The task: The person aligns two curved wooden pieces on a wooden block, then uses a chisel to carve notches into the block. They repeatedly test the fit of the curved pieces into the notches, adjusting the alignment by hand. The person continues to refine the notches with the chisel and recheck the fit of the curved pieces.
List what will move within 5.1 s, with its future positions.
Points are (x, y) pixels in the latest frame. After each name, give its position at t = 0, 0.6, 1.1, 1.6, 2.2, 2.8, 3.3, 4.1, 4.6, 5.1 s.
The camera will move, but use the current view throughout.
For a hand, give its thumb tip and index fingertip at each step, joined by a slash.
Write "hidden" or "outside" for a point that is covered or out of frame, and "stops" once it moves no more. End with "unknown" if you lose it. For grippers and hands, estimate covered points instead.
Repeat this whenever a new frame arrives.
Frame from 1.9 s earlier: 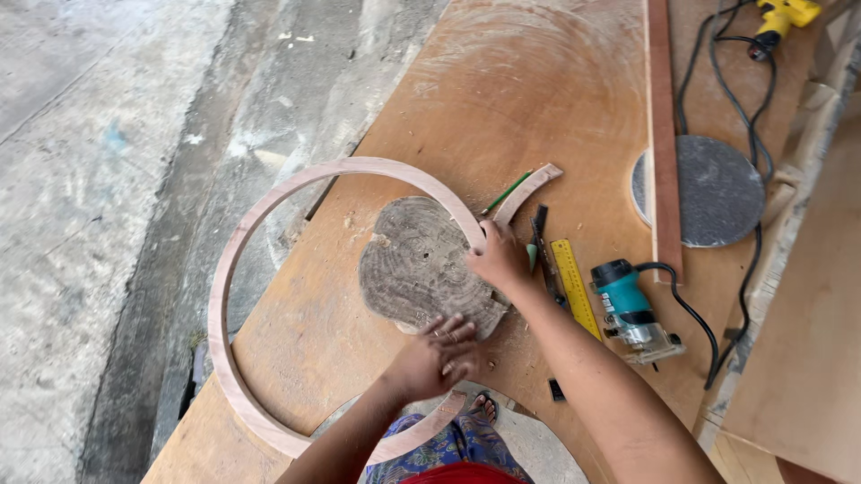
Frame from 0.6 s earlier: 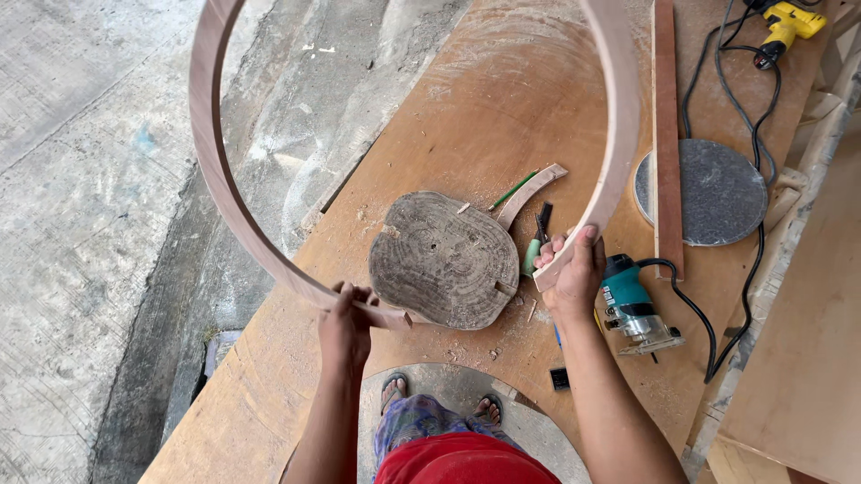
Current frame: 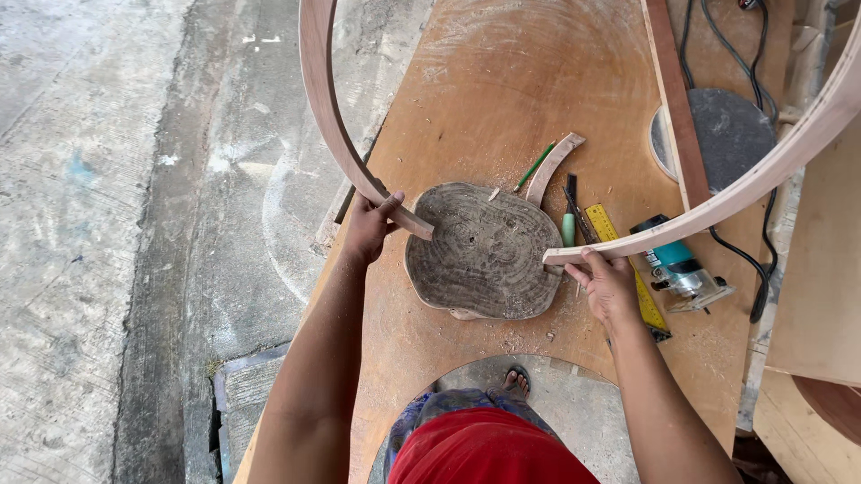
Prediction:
large open wooden ring: (318, 54) (280, 26) (621, 120) outside outside (316, 23) (620, 65) (572, 64) (529, 39) (522, 43)
left hand: (405, 191)/(385, 190) (396, 204)/(381, 198) (404, 215)/(392, 214) (415, 214)/(401, 215) (417, 214)/(400, 219) (423, 219)/(407, 220) (423, 221)/(406, 218) (394, 207)/(392, 207) (398, 206)/(389, 214) (396, 206)/(384, 212)
right hand: (583, 247)/(594, 245) (579, 265)/(590, 260) (584, 267)/(596, 262) (565, 259)/(592, 259) (568, 258)/(597, 262) (579, 267)/(607, 266) (574, 272)/(603, 274) (457, 174)/(456, 163) (421, 151)/(413, 131) (433, 158)/(423, 163)

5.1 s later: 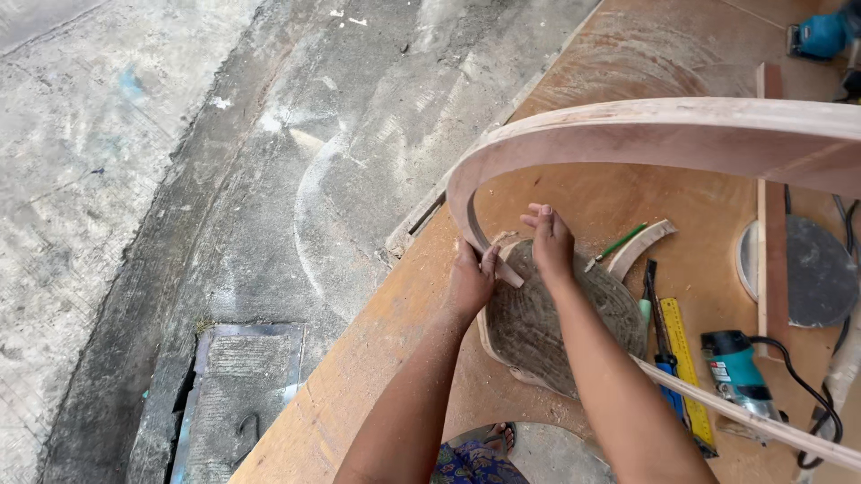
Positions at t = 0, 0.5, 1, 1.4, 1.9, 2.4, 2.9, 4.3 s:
large open wooden ring: (700, 134) (733, 177) (686, 150) (531, 76) (728, 187) (845, 242) outside (574, 258)
round gray wood slab: (538, 327) (538, 327) (536, 302) (505, 280) (525, 267) (539, 271) (545, 272) (522, 270)
left hand: (498, 244)/(479, 244) (506, 267)/(494, 269) (488, 270)/(474, 276) (480, 315)/(469, 313) (533, 365)/(534, 345) (531, 373)/(536, 351) (536, 353)/(541, 325) (531, 355)/(522, 345)
right hand: (547, 208)/(528, 207) (601, 377)/(599, 376) (601, 364)/(622, 336) (581, 276)/(587, 243) (576, 261)/(579, 240) (597, 337)/(588, 332) (554, 345)/(546, 357) (546, 357)/(536, 360)

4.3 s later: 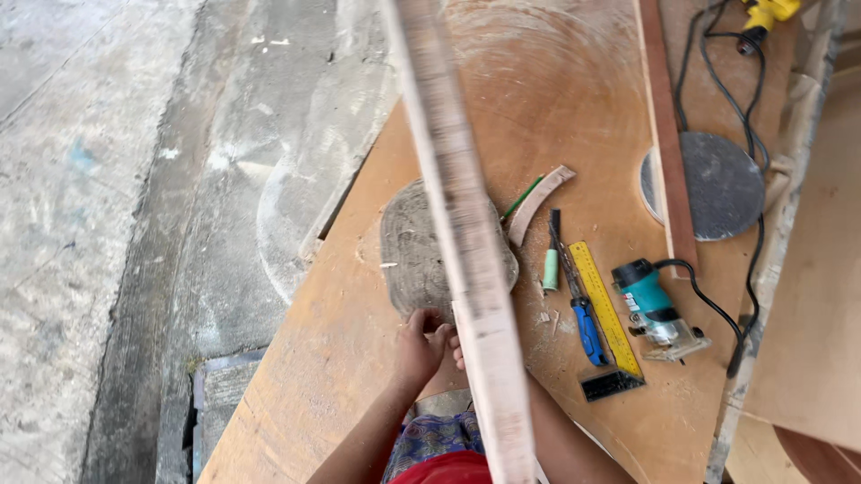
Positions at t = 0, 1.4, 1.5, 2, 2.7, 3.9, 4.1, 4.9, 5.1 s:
large open wooden ring: (464, 229) (715, 340) (726, 348) (717, 351) (710, 338) (469, 413) (721, 401) (719, 212) (747, 234)
round gray wood slab: (430, 250) (432, 248) (435, 253) (435, 253) (438, 250) (447, 246) (448, 249) (454, 242) (456, 244)
left hand: (444, 329)/(434, 322) (466, 326)/(476, 327) (461, 324)/(484, 327) (467, 333)/(478, 340) (454, 322)/(454, 344) (441, 271)/(430, 242) (442, 271)/(431, 243) (452, 331)/(461, 299) (453, 333)/(464, 300)
right hand: (454, 328)/(450, 333) (405, 269)/(400, 236) (421, 252)/(414, 224) (448, 265)/(443, 247) (478, 298)/(467, 283) (452, 350)/(454, 334) (463, 358)/(477, 328) (465, 305)/(462, 326) (465, 309)/(460, 328)

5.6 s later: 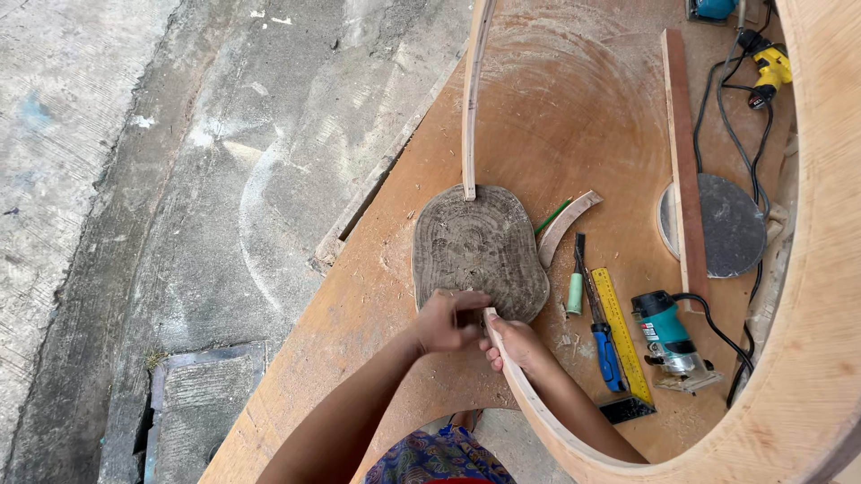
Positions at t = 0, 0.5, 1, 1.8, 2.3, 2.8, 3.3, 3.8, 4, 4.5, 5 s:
large open wooden ring: (827, 269) (840, 213) (804, 87) outside (628, 20) (667, 202) stops
green-handled chisel: (576, 278) (576, 278) (576, 278) (576, 278) (576, 278) (572, 280) (573, 304) (522, 392) (495, 380) (483, 372) (488, 370)
left hand: (472, 324)/(485, 293) (478, 168)/(468, 177) (476, 166)/(465, 187) (471, 148)/(462, 157) (481, 155)/(460, 163) (487, 194)/(465, 171) (450, 244)/(431, 220) (439, 263)/(415, 240) (438, 264)/(415, 239) (451, 267)/(418, 237) (450, 268)/(418, 238)
right hand: (488, 313)/(485, 330) (495, 321)/(492, 308) (533, 273)/(518, 277) (712, 258)/(641, 240) (628, 225)/(621, 231) (573, 312)/(572, 299) (573, 326)/(588, 298) (530, 418)/(530, 384) (500, 401)/(500, 368) (487, 385)/(485, 355) (491, 385)/(493, 356)

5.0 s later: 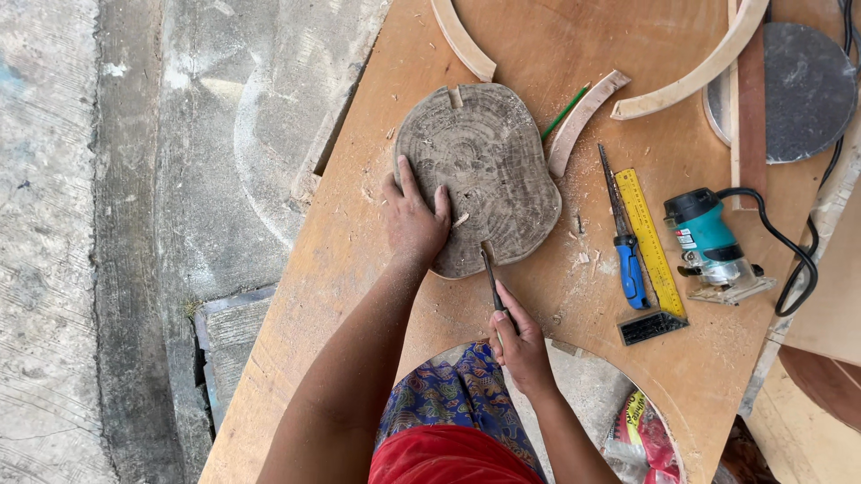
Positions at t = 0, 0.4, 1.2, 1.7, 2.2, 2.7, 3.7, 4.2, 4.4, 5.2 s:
left hand: (443, 188)/(400, 157) (441, 185)/(402, 157) (445, 142)/(406, 112) stops

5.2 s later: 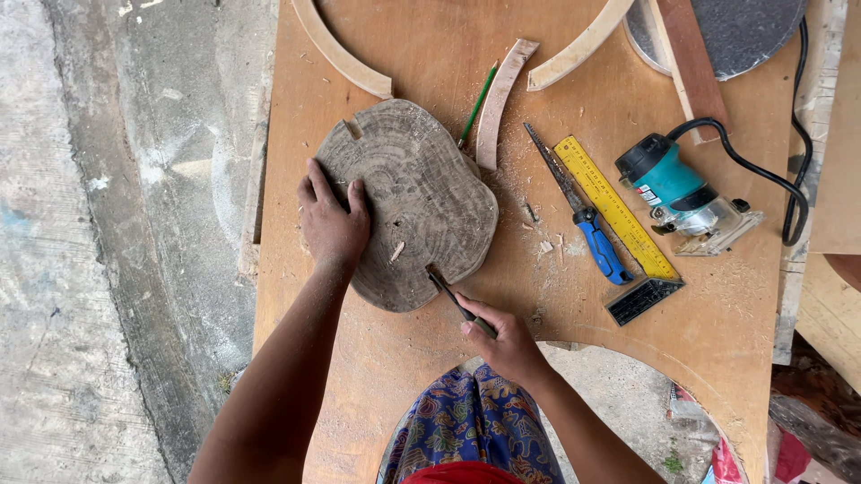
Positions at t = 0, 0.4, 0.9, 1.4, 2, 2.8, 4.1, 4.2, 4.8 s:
round gray wood slab: (406, 203) (405, 202) (391, 193) stops
green-handled chisel: (463, 311) (452, 306) (445, 293) (450, 295) (455, 292) (450, 290) (444, 294) (440, 288) (458, 292)
left hand: (358, 183)/(311, 163) (351, 181)/(304, 161) (339, 175)/(293, 157) stops
right hand: (465, 329)/(454, 301) (452, 327)/(447, 294) (442, 306)/(442, 275) (459, 312)/(450, 285) (458, 306)/(448, 280) (448, 309)/(447, 283) (439, 311)/(438, 290) (437, 311)/(436, 292) (458, 309)/(451, 286)

